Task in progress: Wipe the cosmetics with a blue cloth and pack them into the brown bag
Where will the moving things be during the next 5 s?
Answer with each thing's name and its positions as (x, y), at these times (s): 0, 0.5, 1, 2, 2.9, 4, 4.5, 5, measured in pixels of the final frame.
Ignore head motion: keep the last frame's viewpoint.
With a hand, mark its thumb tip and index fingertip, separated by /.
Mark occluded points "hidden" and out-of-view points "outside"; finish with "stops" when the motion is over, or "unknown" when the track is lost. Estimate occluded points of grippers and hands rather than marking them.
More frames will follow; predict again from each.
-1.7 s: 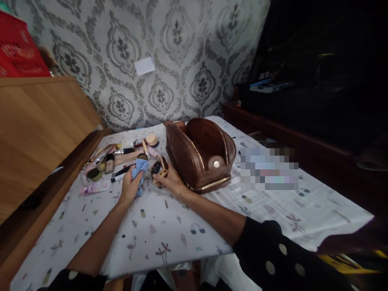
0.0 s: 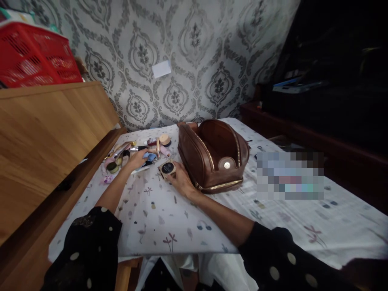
blue cloth: (149, 157) (158, 160) (161, 154) (165, 143) (150, 164) (148, 184) (148, 185) (143, 184)
beige jar with dark blue lid: (164, 141) (164, 141) (164, 141) (166, 141) (158, 151) (159, 177) (161, 173) (155, 176)
left hand: (147, 158)/(151, 153) (154, 158)/(159, 157) (155, 155)/(158, 151) (164, 143)/(166, 133) (158, 157)/(153, 146) (160, 177)/(157, 170) (155, 169)/(156, 167) (147, 164)/(150, 169)
right hand: (168, 175)/(166, 166) (168, 175)/(167, 164) (167, 175)/(167, 165) (165, 178)/(165, 163) (166, 178)/(168, 160) (154, 187)/(158, 167) (155, 182)/(161, 160) (152, 183)/(157, 168)

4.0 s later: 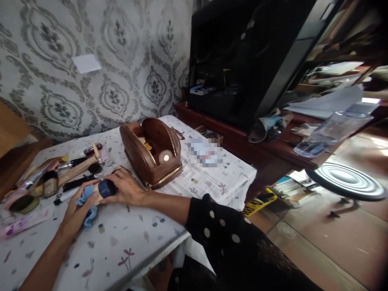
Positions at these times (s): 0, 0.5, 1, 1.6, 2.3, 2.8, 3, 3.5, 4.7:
blue cloth: (87, 205) (88, 206) (79, 208) (83, 203) (81, 201) (81, 205) (80, 206) (80, 205) (83, 203)
beige jar with dark blue lid: (105, 190) (105, 185) (96, 191) (100, 191) (100, 187) (100, 191) (99, 192) (98, 190) (100, 188)
left hand: (102, 191)/(99, 183) (92, 184)/(99, 180) (80, 181)/(89, 185) (95, 195)/(98, 181) (93, 189)/(93, 181) (91, 190)/(92, 188) (88, 189)/(92, 191) (86, 190)/(93, 186) (96, 191)/(97, 180)
right hand: (100, 205)/(100, 179) (98, 199)/(102, 171) (92, 202)/(99, 181) (97, 203)/(98, 185) (101, 198)/(101, 179) (100, 200)/(100, 184) (101, 198)/(99, 186) (95, 201)/(98, 183) (108, 177)/(110, 180)

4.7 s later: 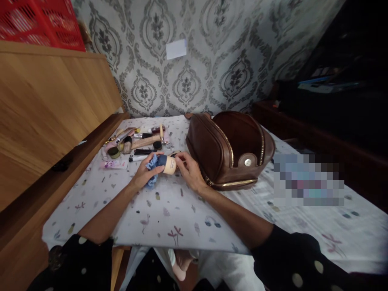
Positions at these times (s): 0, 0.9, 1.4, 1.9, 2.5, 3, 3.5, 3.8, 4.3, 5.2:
blue cloth: (152, 170) (148, 167) (154, 172) (156, 166) (156, 165) (155, 167) (155, 168) (155, 168) (154, 166) (165, 163)
beige jar with dark blue lid: (167, 164) (168, 166) (167, 171) (166, 169) (164, 169) (165, 170) (165, 170) (165, 170) (164, 170) (184, 164)
left hand: (165, 166)/(164, 156) (143, 150)/(152, 152) (163, 157)/(166, 165) (162, 156)/(161, 165) (162, 157)/(162, 162) unknown
right hand: (176, 158)/(174, 161) (168, 163)/(167, 161) (162, 174)/(165, 165) (161, 174)/(163, 162) (169, 163)/(166, 161) (142, 163)/(139, 152) (134, 152)/(135, 136) (163, 125)/(171, 107) (160, 173)/(166, 152) (177, 167)/(176, 159)

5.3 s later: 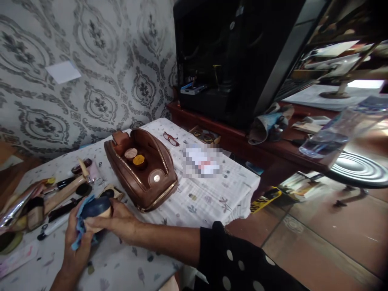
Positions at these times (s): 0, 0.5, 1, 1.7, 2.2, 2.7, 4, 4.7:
blue cloth: (81, 221) (85, 221) (82, 217) (82, 194) hidden hidden (5, 220) (58, 260)
beige jar with dark blue lid: (97, 213) (98, 208) (86, 229) (85, 230) (88, 229) (92, 220) (72, 197) (68, 204)
amber bottle with white cap: (80, 167) (80, 167) (80, 167) (80, 167) (80, 167) (80, 167) (54, 196) (83, 235)
left hand: (89, 222)/(84, 200) (96, 219)/(91, 201) (86, 213)/(92, 203) (77, 198)/(88, 183) (71, 178)/(75, 175) (82, 172)/(78, 169) (23, 200)/(26, 195) (55, 232)/(76, 225)
right hand: (79, 226)/(89, 209) (96, 200)/(91, 210) (79, 232)/(89, 218) (82, 247)/(90, 216) (85, 246)/(91, 217) (90, 236)/(95, 205) (73, 218)/(72, 191) (70, 254)/(86, 245)

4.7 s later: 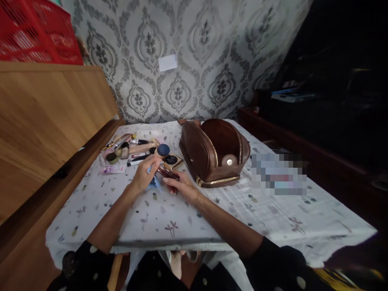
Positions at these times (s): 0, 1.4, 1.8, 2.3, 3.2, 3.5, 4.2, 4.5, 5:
blue cloth: (153, 177) (149, 164) (160, 167) (159, 164) (168, 177) (156, 170) (163, 171) (163, 168) (161, 169)
amber bottle with white cap: (168, 172) (158, 173) (165, 168) (164, 170) (173, 164) (167, 171) (170, 172) stops
left hand: (159, 161)/(163, 165) (153, 162)/(150, 147) (173, 181)/(159, 150) (157, 164)/(161, 154) (170, 177)/(173, 175) (159, 164)/(161, 161) (164, 169)/(168, 166) (161, 168)/(167, 160) (161, 168)/(166, 161)
right hand: (162, 178)/(165, 180) (158, 173)/(156, 171) (165, 168)/(161, 165) (167, 167)/(164, 164) (173, 159)/(173, 158) (170, 161)/(163, 166) (170, 163)/(167, 167) (169, 162)/(166, 169) (172, 159)/(165, 164)

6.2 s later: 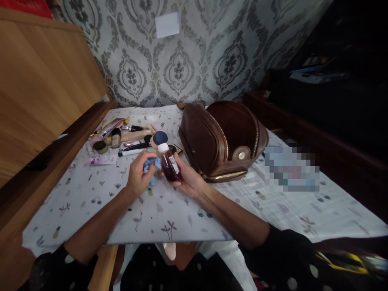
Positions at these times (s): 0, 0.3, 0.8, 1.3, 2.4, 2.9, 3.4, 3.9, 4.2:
blue cloth: (152, 167) (156, 170) (151, 170) (149, 175) (157, 165) (197, 137) (198, 137) (196, 151) (195, 150)
amber bottle with white cap: (169, 163) (171, 164) (169, 166) (171, 171) (175, 158) (230, 131) (238, 104) hidden hidden
left hand: (155, 161)/(157, 159) (160, 166)/(163, 166) (155, 162)/(155, 154) (154, 156)/(155, 148) (170, 153)/(167, 146) (214, 110)/(211, 110) (204, 126)/(219, 121) (200, 128)/(216, 123) (200, 128)/(215, 124)
right hand: (173, 154)/(163, 160) (173, 153)/(167, 160) (163, 167)/(157, 160) (162, 170)/(159, 172) (170, 173)/(171, 135) (233, 135)/(229, 100) (236, 109)/(238, 88) (217, 110)/(213, 104) (212, 114)/(210, 109)

